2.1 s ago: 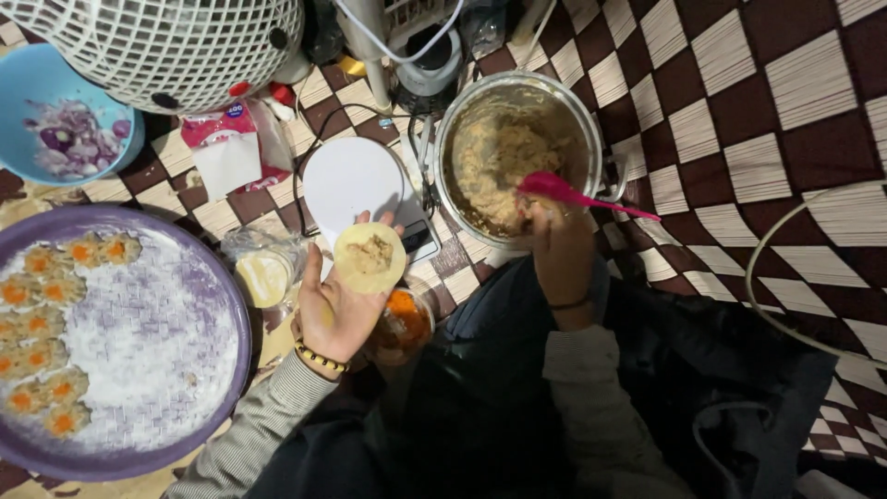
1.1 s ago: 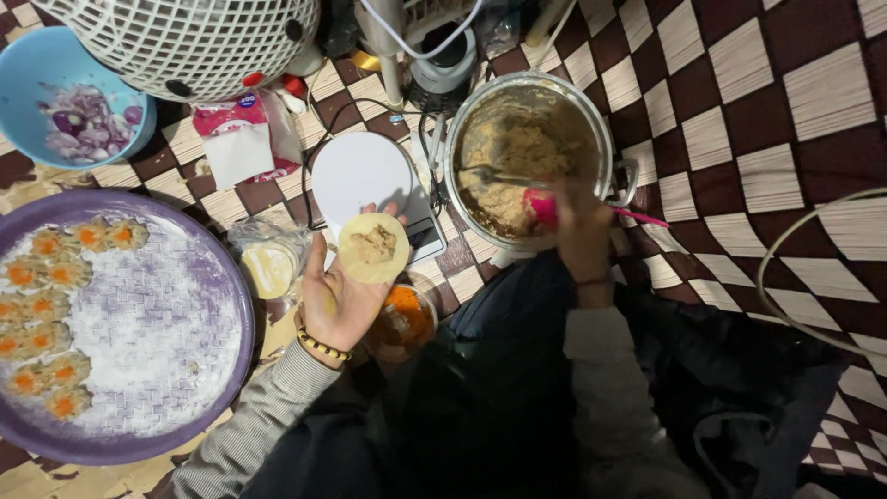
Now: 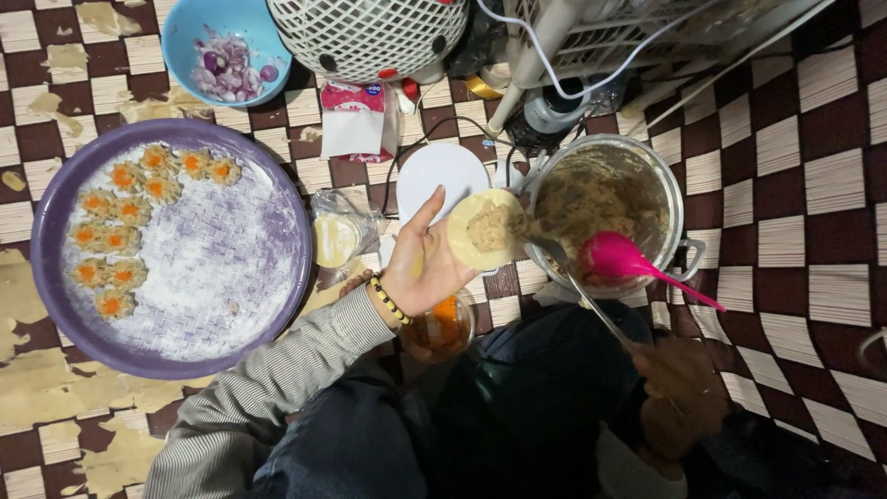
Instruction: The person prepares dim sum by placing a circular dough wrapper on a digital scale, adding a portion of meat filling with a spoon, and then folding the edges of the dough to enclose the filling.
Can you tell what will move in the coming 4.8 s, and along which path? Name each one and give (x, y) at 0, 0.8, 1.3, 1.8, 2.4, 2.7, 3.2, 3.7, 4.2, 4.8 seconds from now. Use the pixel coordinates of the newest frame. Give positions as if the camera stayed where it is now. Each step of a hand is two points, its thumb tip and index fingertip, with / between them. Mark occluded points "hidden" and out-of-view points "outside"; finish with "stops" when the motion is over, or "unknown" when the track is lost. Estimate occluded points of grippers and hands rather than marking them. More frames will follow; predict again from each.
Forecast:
round dough wrapper with meat filling: (486, 229) (436, 189) stops
metal spoon: (596, 310) (660, 288) (625, 290) (624, 285) (607, 318) (567, 331) (593, 355) (624, 330) (623, 350) (635, 312)
left hand: (445, 190)/(495, 193) (421, 165)/(448, 171) (422, 168)/(427, 179) (355, 207)/(367, 205) (368, 218)/(380, 211) (380, 225)/(392, 217) (387, 231)/(399, 224) (382, 233)/(395, 226) stops
right hand: (660, 381)/(640, 366) (671, 319)/(687, 326) (668, 334)/(661, 319) (674, 336)/(663, 315) (620, 345)/(604, 345) (561, 373)/(561, 357) (612, 407)/(628, 405) (676, 369)/(659, 368) (685, 408)/(668, 405) (685, 340)/(671, 335)

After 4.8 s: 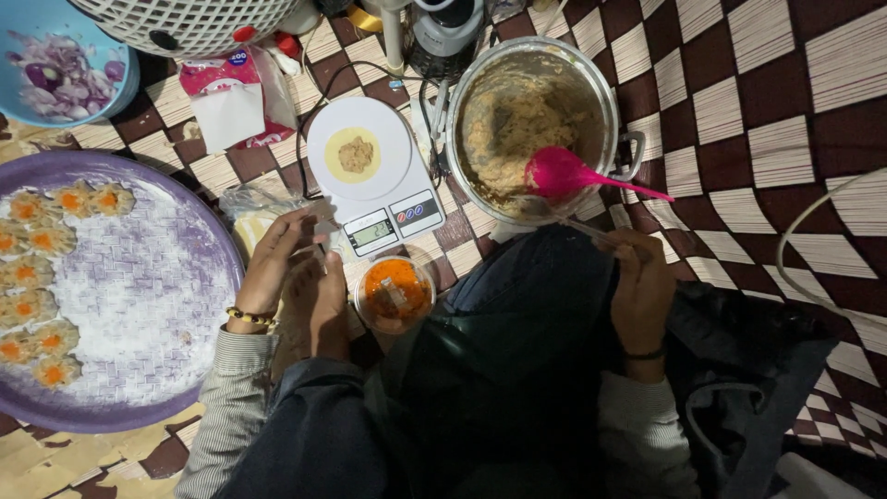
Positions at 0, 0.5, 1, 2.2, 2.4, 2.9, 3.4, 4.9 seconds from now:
metal spoon: (579, 226) (582, 230) (585, 211) (392, 175) (397, 170) (431, 164) (540, 202) (505, 206)
left hand: (295, 222)/(310, 209) (295, 221)/(310, 208) (301, 227)/(315, 218) (323, 258)/(338, 250) (323, 257)/(339, 250) (321, 256)/(337, 250) (321, 259)/(337, 251) (331, 153)/(330, 146)
right hand: (632, 242)/(619, 239) (649, 241)/(627, 240) (643, 234)/(630, 226) (426, 215)/(408, 202) (439, 219)/(420, 204) (477, 232)/(474, 215) (573, 245)/(560, 229) (386, 138)/(381, 121)

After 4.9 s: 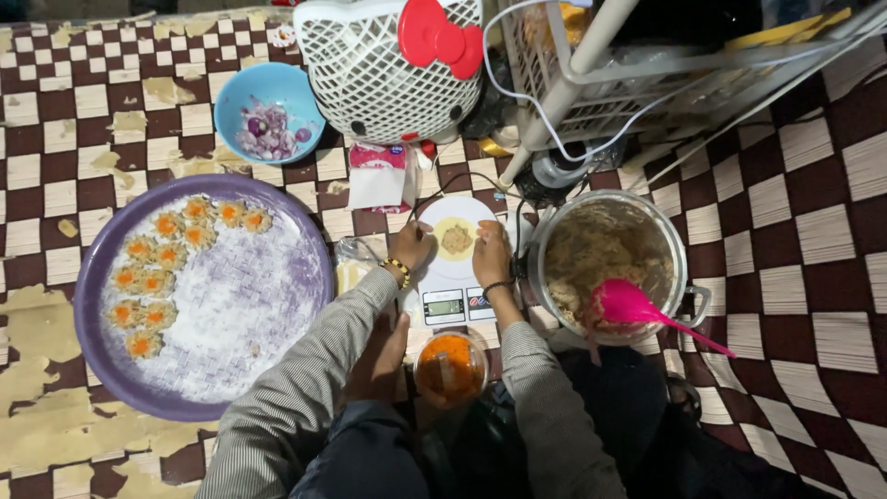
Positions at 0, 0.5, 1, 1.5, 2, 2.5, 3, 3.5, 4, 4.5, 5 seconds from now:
round dough wrapper with meat filling: (455, 238) (456, 236) (452, 226) (460, 232) (482, 243) (481, 253) (480, 257) (474, 262) (472, 266) (470, 273) (470, 276)
left hand: (431, 236)/(431, 230) (436, 235)/(434, 226) (437, 230)/(433, 230) (418, 221)/(450, 203) (416, 228)/(469, 191) (401, 237)/(470, 191) (404, 236)/(475, 194) (404, 232)/(477, 190) (417, 225)/(489, 196) (421, 219)/(493, 196) (432, 218)/(502, 202)
right hand: (480, 237)/(481, 222) (482, 228)/(479, 226) (477, 223)/(477, 224) (500, 231)/(496, 233) (507, 270)/(517, 260) (510, 285)/(514, 282) (512, 286)/(513, 286) (507, 291)/(504, 291) (511, 286)/(510, 283) (513, 294)/(505, 289) (506, 293)/(501, 287)

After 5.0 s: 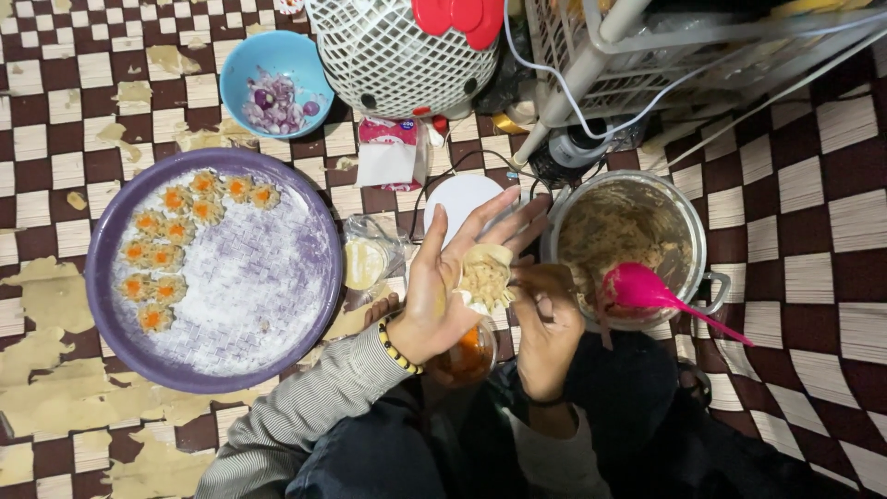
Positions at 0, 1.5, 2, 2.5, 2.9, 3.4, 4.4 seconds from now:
round dough wrapper with meat filling: (486, 277) (488, 297) (482, 307) (488, 302) (491, 292) (497, 300) (472, 298)
left hand: (443, 207)/(518, 191) (468, 202)/(543, 202) (481, 211)/(550, 220) (479, 201)/(545, 209) (462, 193)/(538, 181) (468, 218)/(537, 210) (450, 231)/(512, 212)
right hand: (519, 287)/(514, 281) (518, 289)/(513, 284) (515, 287)/(509, 277) (469, 359)/(558, 226) (464, 282)/(578, 229) (460, 297)/(498, 249) (527, 378)/(582, 331)

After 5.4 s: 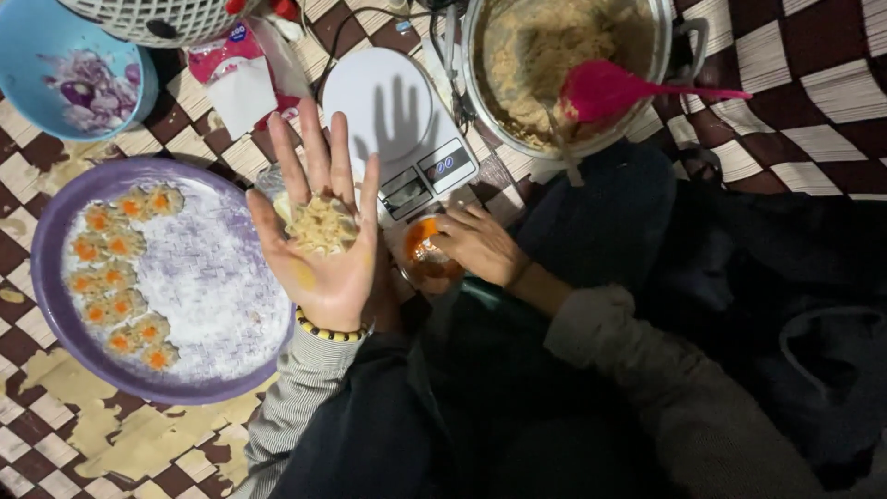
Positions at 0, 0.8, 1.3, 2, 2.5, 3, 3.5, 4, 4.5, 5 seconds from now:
round dough wrapper with meat filling: (322, 225) (327, 230) (331, 230) (381, 224) (416, 240) (419, 244) (419, 248) (418, 245) (423, 242) (438, 243)
left hand: (247, 190)/(273, 118) (254, 194)/(280, 125) (259, 192)/(288, 127) (317, 183)/(364, 129) (366, 185)/(425, 146) (369, 186)/(430, 146) (370, 187)/(432, 146) (372, 185)/(430, 141) (377, 184)/(432, 138) (363, 180)/(436, 137)
right hand: (443, 246)/(436, 243) (441, 244)/(438, 241) (431, 247)/(428, 240) (500, 222)/(487, 225) (443, 271)/(432, 238) (437, 287)/(428, 245) (431, 288)/(426, 242) (431, 293)/(425, 245) (446, 303)/(484, 199) (401, 288)/(481, 151)

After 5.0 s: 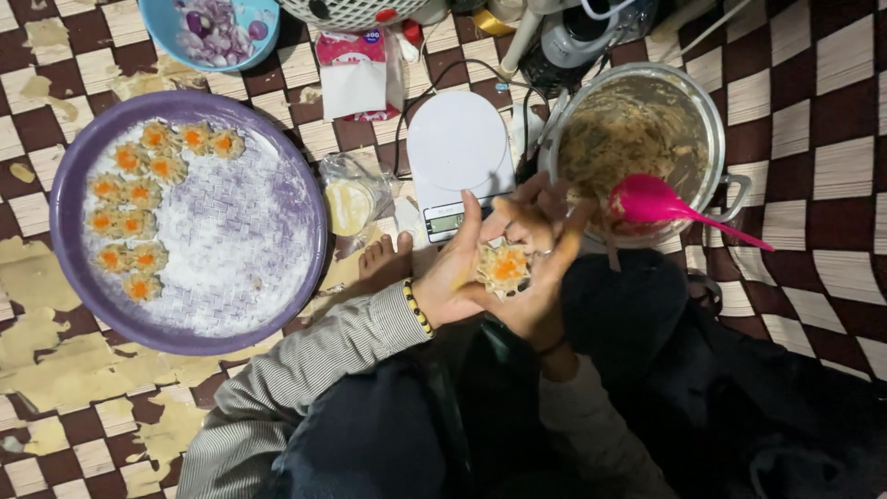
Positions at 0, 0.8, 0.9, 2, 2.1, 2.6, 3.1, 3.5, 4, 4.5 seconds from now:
round dough wrapper with meat filling: (504, 268) (469, 224) (363, 202) (256, 158) stops
left hand: (467, 190)/(540, 179) (412, 223)/(485, 199) (337, 196)/(366, 177) (247, 180)/(245, 171) (248, 179)/(247, 173) (285, 218)/(281, 197) (366, 225)/(357, 208) (355, 227)/(352, 220) (354, 221)/(350, 219) (350, 217)/(348, 212)
right hand: (463, 294)/(582, 203) (489, 280)/(589, 194) (513, 283)/(588, 204) (483, 281)/(520, 218) (485, 279)/(520, 218) (472, 279)/(458, 269) (492, 264)/(490, 233) stops

